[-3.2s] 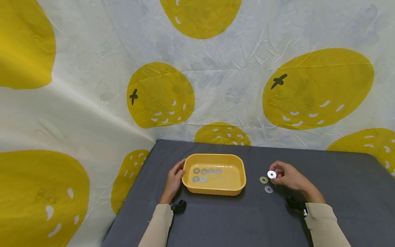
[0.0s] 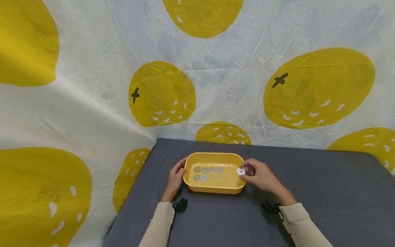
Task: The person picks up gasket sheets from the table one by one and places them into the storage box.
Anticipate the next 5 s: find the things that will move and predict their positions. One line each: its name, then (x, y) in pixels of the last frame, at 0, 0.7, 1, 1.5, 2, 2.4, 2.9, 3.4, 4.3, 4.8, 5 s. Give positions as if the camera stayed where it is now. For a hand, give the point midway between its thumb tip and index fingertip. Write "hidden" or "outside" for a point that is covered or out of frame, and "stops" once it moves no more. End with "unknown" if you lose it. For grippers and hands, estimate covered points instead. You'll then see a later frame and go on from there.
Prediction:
round metal gasket: (241, 172) (229, 170) (222, 169) (215, 171) (212, 172) (212, 174) (212, 175) stops
right hand: (244, 174) (232, 174) (225, 173) (218, 175) (216, 175) (215, 177) (215, 177) (217, 169) (270, 167) (269, 179) (269, 180)

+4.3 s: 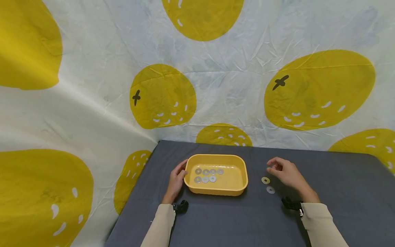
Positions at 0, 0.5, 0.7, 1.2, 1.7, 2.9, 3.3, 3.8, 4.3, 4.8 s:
round metal gasket: (265, 180) (265, 181) (265, 180) (265, 179) (266, 178) (264, 169) (261, 168) (260, 167) (246, 169) (228, 170)
right hand: (271, 168) (270, 181) (270, 182) (270, 182) (267, 179) (267, 172) (265, 170) (263, 169) (250, 172) (231, 174)

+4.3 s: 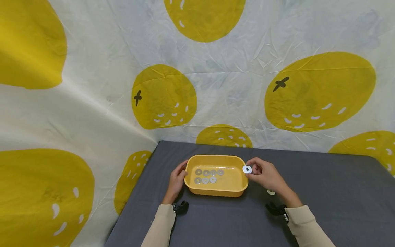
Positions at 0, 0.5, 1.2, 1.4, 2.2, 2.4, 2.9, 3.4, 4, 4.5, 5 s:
round metal gasket: (247, 169) (229, 170) (210, 176) (208, 177) (202, 181) (202, 182) (202, 183) stops
right hand: (251, 173) (232, 174) (213, 179) (210, 180) (204, 184) (204, 184) (204, 184) (219, 170) (256, 170) (267, 181) (274, 190)

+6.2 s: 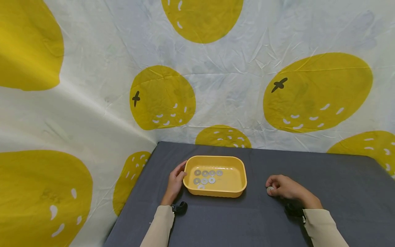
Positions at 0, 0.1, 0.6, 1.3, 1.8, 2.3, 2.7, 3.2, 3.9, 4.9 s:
round metal gasket: (270, 190) (270, 190) (268, 183) (267, 179) (266, 175) (263, 172) (251, 176) (242, 173) (222, 175) (211, 182)
right hand: (272, 192) (271, 191) (270, 186) (270, 181) (269, 177) (266, 174) (254, 179) (244, 177) (225, 179) (214, 185)

